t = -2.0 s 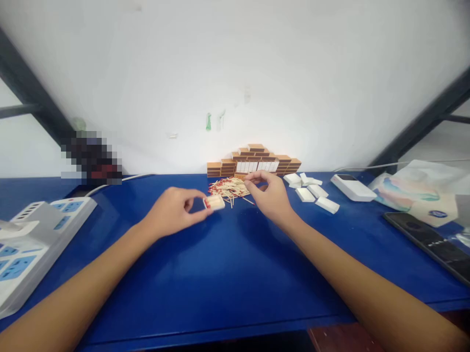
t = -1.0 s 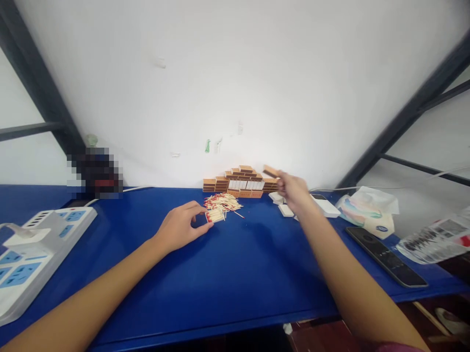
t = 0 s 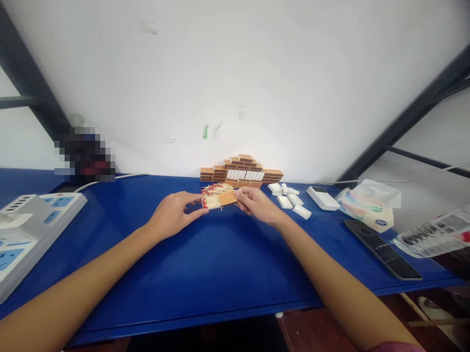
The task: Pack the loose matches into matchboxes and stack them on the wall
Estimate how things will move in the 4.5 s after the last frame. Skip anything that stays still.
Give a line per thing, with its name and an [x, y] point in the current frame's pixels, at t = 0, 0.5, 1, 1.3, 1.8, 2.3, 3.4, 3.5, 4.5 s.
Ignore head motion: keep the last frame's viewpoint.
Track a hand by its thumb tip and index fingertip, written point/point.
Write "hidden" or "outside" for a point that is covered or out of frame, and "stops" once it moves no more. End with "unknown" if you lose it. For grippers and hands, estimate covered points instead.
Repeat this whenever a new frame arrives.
white matchbox tray full of matches: [211, 201] [210, 199] [208, 206] [205, 213] hidden hidden hidden hidden hidden
brown matchbox sleeve: [228, 198] [225, 197] [215, 197] [208, 209] [201, 170] [207, 167] stops
white matchbox tray: hidden hidden hidden hidden hidden [195, 165] [211, 225] [211, 225] [215, 227]
left hand: [207, 211]/[205, 200] [207, 208]/[205, 195] [211, 219]/[206, 197] [211, 221]/[207, 201] [199, 176]/[195, 169] [203, 170]/[201, 161] [216, 234]/[212, 221] [215, 236]/[210, 220] [212, 233]/[209, 225]
right hand: [233, 191]/[239, 201] [231, 192]/[236, 201] [223, 199]/[214, 189] [214, 211]/[204, 204] [232, 193]/[228, 192] [248, 182]/[246, 184] [242, 196]/[242, 200] [244, 200]/[237, 201] [219, 226]/[222, 228]

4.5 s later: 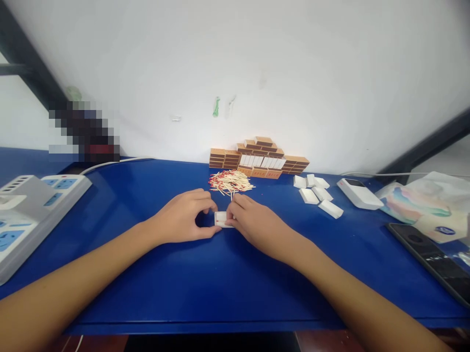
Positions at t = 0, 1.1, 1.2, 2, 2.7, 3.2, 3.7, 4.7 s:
white matchbox tray: [223, 219] [223, 209] [222, 210] [225, 213] [220, 212] stops
red-tipped match: hidden hidden hidden hidden [223, 194] [220, 213] hidden hidden
left hand: [219, 226]/[217, 216] [216, 219]/[213, 211] [216, 220]/[213, 210] [218, 223]/[217, 213] [213, 220]/[211, 212] [214, 221]/[210, 214] [214, 220]/[212, 212] [214, 218]/[211, 211]
right hand: [228, 219]/[231, 221] [239, 195]/[241, 200] [235, 201]/[237, 205] [233, 199]/[236, 203] [228, 195]/[234, 202] [223, 212]/[226, 215] [224, 188]/[224, 191] [229, 182]/[230, 186]

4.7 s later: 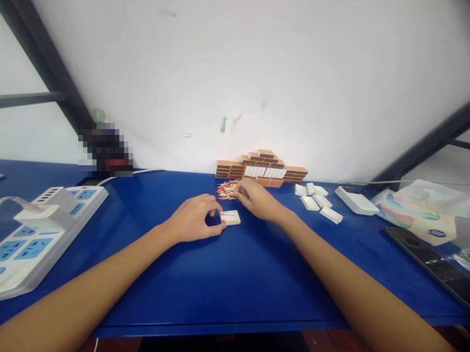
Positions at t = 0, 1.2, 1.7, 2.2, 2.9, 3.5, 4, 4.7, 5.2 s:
red-tipped match: hidden hidden hidden hidden hidden hidden [253, 198] [236, 206] hidden
right hand: [237, 191]/[238, 194] [258, 224]/[240, 215] unknown

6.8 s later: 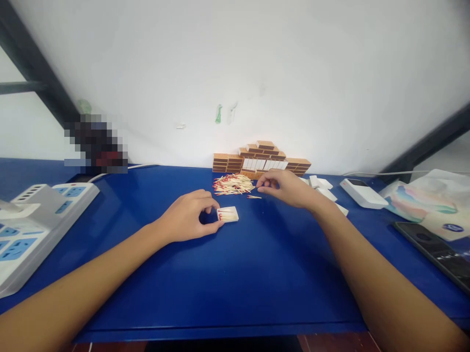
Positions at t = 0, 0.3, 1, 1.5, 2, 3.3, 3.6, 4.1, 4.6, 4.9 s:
right hand: [258, 187]/[258, 189] [255, 196]/[258, 199] [234, 193]/[232, 194] [224, 192]/[227, 196] [223, 210]/[227, 214] [226, 196]/[229, 199] [231, 198]/[232, 202] [221, 190]/[223, 190] [221, 192]/[225, 196] [222, 194]/[229, 199]

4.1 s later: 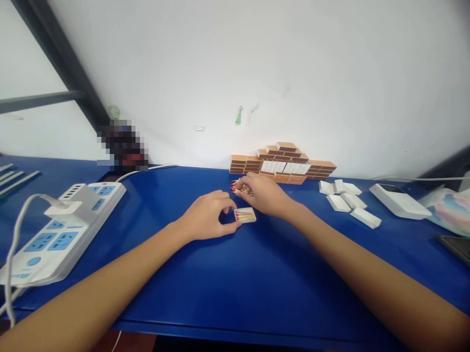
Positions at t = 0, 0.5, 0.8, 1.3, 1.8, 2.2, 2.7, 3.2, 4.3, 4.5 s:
white matchbox tray: [245, 215] [244, 215] [243, 214] [242, 209] [242, 212] [244, 213] [244, 215] [245, 216] [241, 206] [244, 208]
red-tipped match: hidden [235, 195] [236, 197] [246, 186] [240, 207] [244, 211] hidden hidden hidden hidden
right hand: [239, 192]/[241, 192] [239, 194]/[243, 197] [240, 196]/[247, 201] [252, 185]/[253, 188] [244, 210]/[244, 210] [255, 215]/[255, 219] [248, 216]/[252, 221] [244, 219]/[244, 222] [257, 201]/[258, 205] [261, 196]/[264, 202]

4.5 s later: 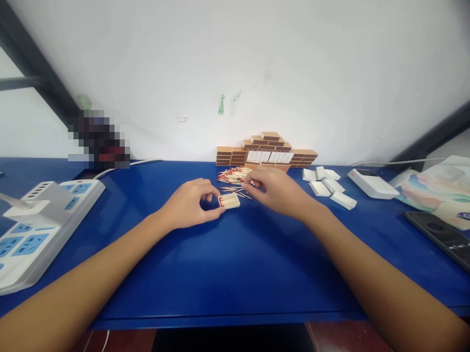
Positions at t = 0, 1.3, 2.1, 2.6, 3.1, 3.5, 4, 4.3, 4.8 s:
white matchbox tray: [229, 200] [224, 196] [221, 195] [220, 192] [221, 195] [223, 195] [228, 204] [224, 195] [215, 183]
red-tipped match: [245, 196] [245, 196] [245, 196] [245, 196] [245, 196] [245, 196] [245, 196] [245, 196] [240, 207]
left hand: [221, 208]/[218, 201] [218, 205]/[215, 198] [216, 203]/[212, 196] [214, 202]/[212, 194] [215, 202]/[213, 196] [216, 204]/[214, 197] [223, 211]/[220, 204] [219, 205]/[216, 198] [208, 192]/[205, 186]
right hand: [245, 188]/[248, 193] [251, 191]/[252, 192] [251, 195]/[253, 201] [248, 196]/[251, 202] [243, 190]/[243, 193] [242, 189]/[245, 194] [235, 195]/[231, 201] [241, 186]/[239, 189] [241, 205]/[243, 209]

